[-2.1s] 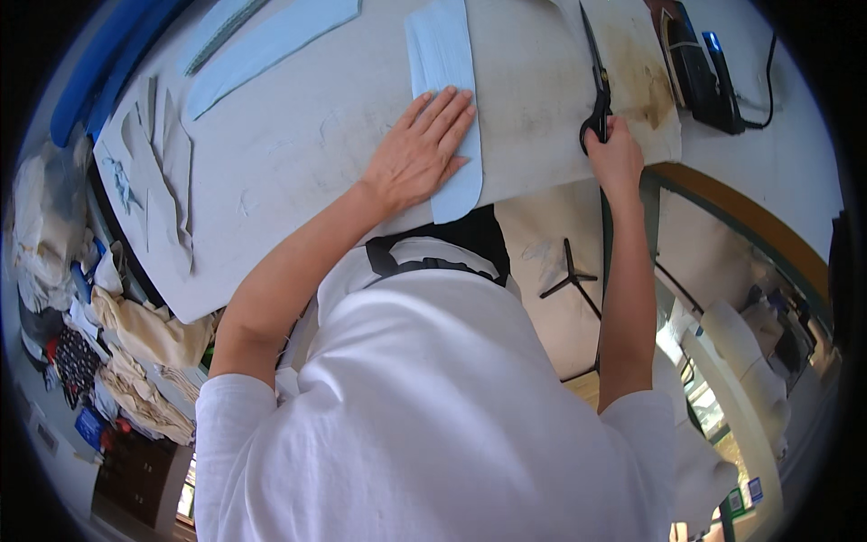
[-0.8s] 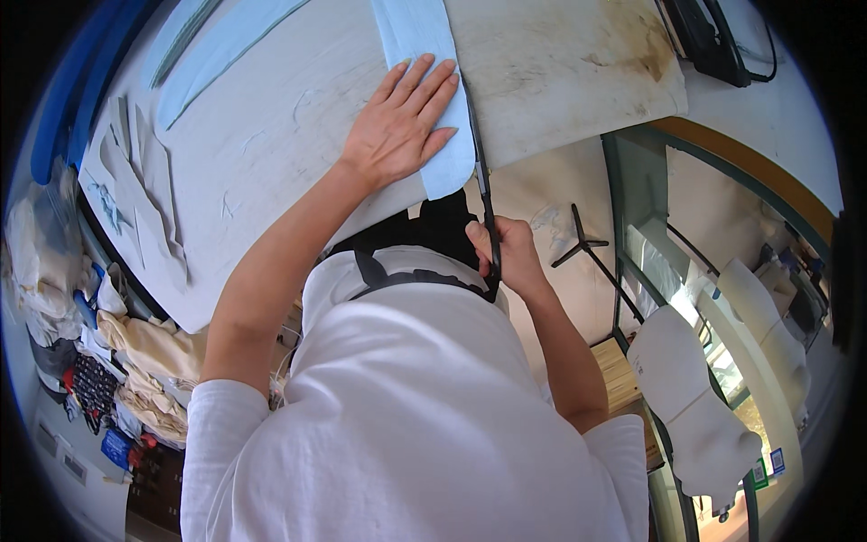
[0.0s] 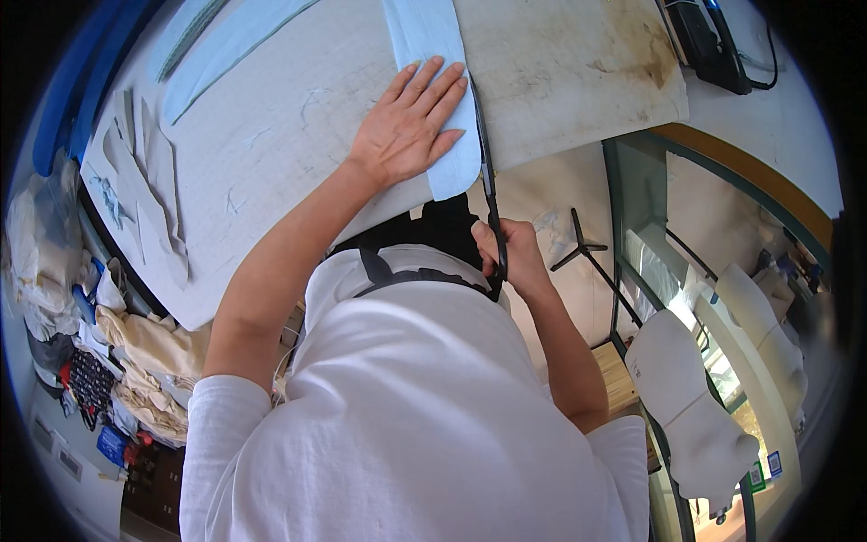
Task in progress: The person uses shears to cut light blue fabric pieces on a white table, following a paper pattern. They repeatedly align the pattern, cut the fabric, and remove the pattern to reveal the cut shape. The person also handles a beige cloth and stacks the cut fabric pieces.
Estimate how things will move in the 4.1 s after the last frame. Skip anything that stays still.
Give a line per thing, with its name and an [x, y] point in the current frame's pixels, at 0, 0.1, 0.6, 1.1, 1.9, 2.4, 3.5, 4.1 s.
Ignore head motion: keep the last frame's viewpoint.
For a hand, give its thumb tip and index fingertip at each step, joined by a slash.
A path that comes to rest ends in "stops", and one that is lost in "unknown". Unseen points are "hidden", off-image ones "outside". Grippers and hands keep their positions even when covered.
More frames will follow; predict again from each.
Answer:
black shears: [490, 192] [490, 193] [487, 191] [622, 63] [621, 39] stops
light blue fabric piece: [431, 51] [431, 51] [430, 49] [436, 66] [417, 65] [248, 153] [229, 157] [229, 157]
light blue fabric piece: [230, 43] [230, 43] [230, 43] [230, 43] [230, 43] [230, 43] [468, 91] [465, 56]
right hand: [470, 223]/[483, 252] [469, 221]/[484, 251] [471, 219]/[481, 250] [603, 89]/[607, 111] [448, 7]/outside [345, 6]/outside [534, 4]/[523, 2] [529, 22]/[529, 15]

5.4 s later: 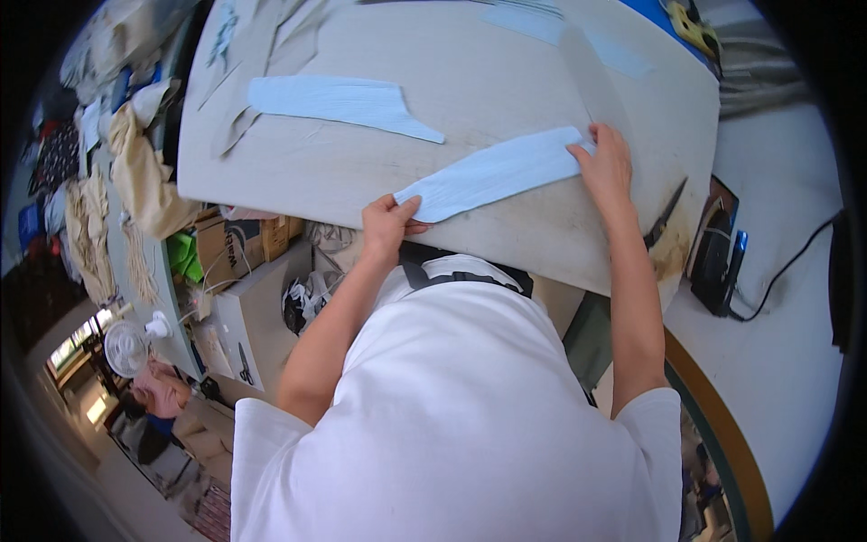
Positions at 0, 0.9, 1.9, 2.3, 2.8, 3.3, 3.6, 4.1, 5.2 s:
light blue fabric piece: [494, 173] [372, 182] [429, 207] [423, 203] [406, 206] [414, 205] [423, 206] [426, 207] [343, 104]
left hand: [416, 198]/[417, 201] [288, 159]/[283, 159] [292, 202]/[286, 201] [315, 175]/[308, 173] [292, 256]/[287, 251] [335, 174]/[314, 158] [336, 175]/[319, 165] [347, 178]/[332, 173] [265, 98]/[261, 87]
right hand: [575, 143]/[591, 130] [450, 201]/[456, 202] [496, 240]/[503, 245] [493, 234]/[498, 234] [479, 235]/[491, 240] [495, 229]/[508, 225] [505, 171]/[510, 168] [521, 234]/[540, 225] [411, 120]/[437, 122]

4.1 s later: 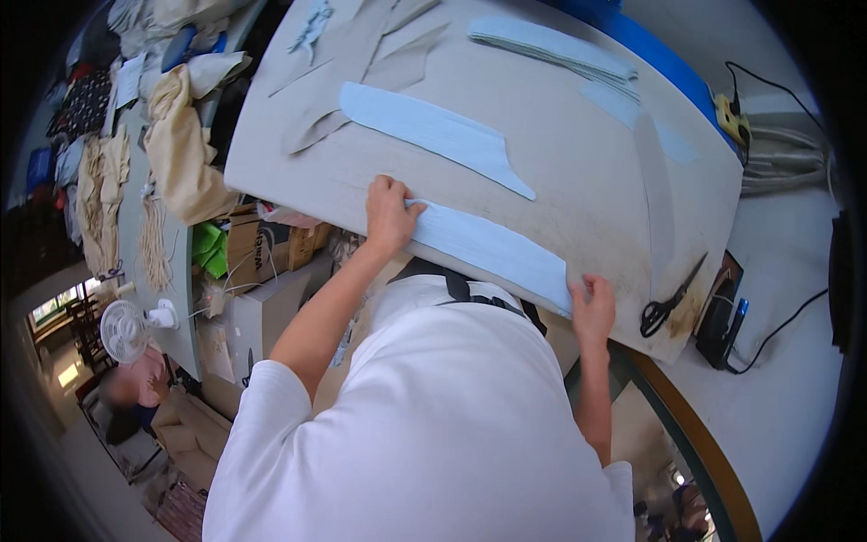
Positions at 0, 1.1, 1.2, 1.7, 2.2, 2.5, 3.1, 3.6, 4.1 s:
light blue fabric piece: [490, 249] [424, 130] [425, 126] [431, 130] [428, 131] [425, 130] [423, 129] [548, 213] [543, 223]
left hand: [420, 207]/[406, 199] [355, 105]/[350, 92] [356, 99]/[350, 88] [360, 103]/[355, 93] [360, 105]/[351, 95] [358, 109]/[345, 106] [354, 102]/[344, 97] [476, 170]/[464, 159] [283, 141]/[272, 129]
right hand: [572, 287]/[587, 280] [506, 170]/[524, 176] [505, 163]/[523, 170] [503, 166]/[524, 166] [500, 167]/[518, 168] [497, 166]/[519, 167] [497, 168]/[525, 173] [615, 256]/[623, 260] [628, 233]/[638, 233]

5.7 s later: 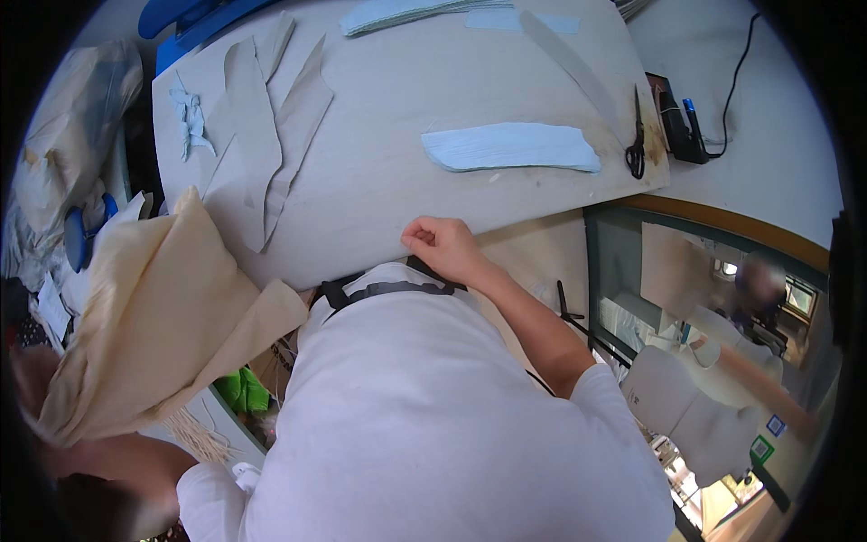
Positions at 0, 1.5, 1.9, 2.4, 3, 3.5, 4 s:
grey paper pattern: [572, 65] [572, 65] [572, 65] [569, 55] [509, 74] stops
beige cloth: [156, 325] [287, 212] stops
left hand: [35, 389]/[41, 362] [439, 186]/[439, 176] [426, 193]/[422, 191] [520, 148]/[510, 144] [457, 72]/[456, 78] [422, 84]/[421, 95] [427, 83]/[426, 94]
right hand: [406, 240]/[408, 239] [520, 175]/[521, 171] [575, 138]/[579, 129] [591, 89]/[584, 77] [560, 74]/[550, 66] [533, 105]/[524, 90] [509, 105]/[498, 90]

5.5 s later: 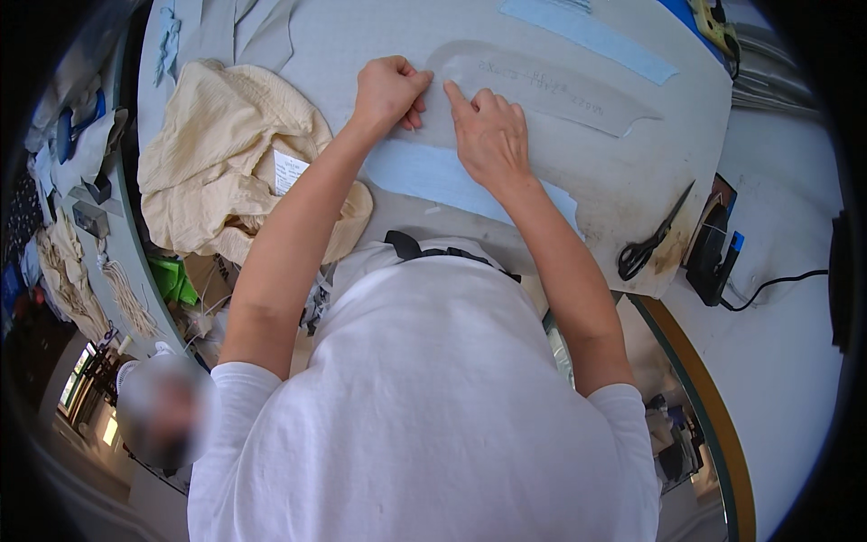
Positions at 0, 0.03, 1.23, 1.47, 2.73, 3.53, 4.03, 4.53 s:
light blue fabric piece: [454, 182] [454, 182] [454, 182] [454, 182] [499, 190] [501, 188] [457, 178] [479, 180]
left hand: [432, 74]/[419, 88] [433, 74]/[419, 88] [433, 73]/[420, 90] [431, 75]/[420, 91] [381, 153]/[369, 130] [379, 141]/[367, 138] [374, 143]/[355, 131] [358, 139]/[343, 140]
right hand: [459, 114]/[448, 87] [459, 114]/[449, 87] [458, 114]/[448, 86] [463, 117]/[449, 87] [416, 155]/[416, 147] [411, 147]/[414, 136] [540, 178]/[560, 161] [556, 212]/[570, 208]

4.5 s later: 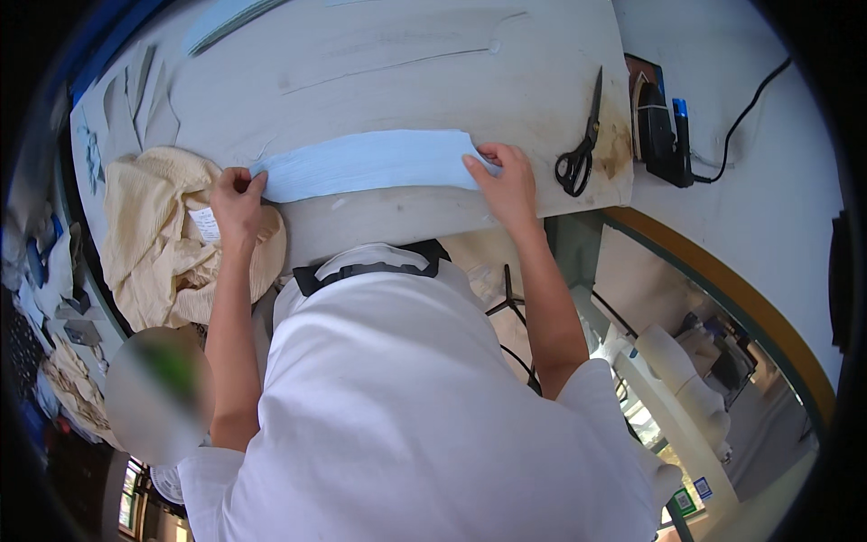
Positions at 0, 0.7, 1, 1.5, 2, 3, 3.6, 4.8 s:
light blue fabric piece: [373, 161] [365, 165] [367, 165] [365, 167] [363, 169] [367, 165] [369, 163] [393, 106]
left hand: [261, 174]/[250, 180] [253, 177]/[250, 172] [253, 179]/[252, 174] [252, 179]/[250, 174] [253, 182]/[252, 176] [265, 181]/[261, 173] [266, 179]/[259, 166] [297, 115]/[295, 110]
right hand: [467, 159]/[483, 151] [459, 167]/[467, 158] [460, 163]/[471, 152] [459, 164]/[467, 159] [447, 158]/[461, 145] [461, 161]/[471, 154] [465, 169]/[472, 157] [492, 112]/[491, 104]

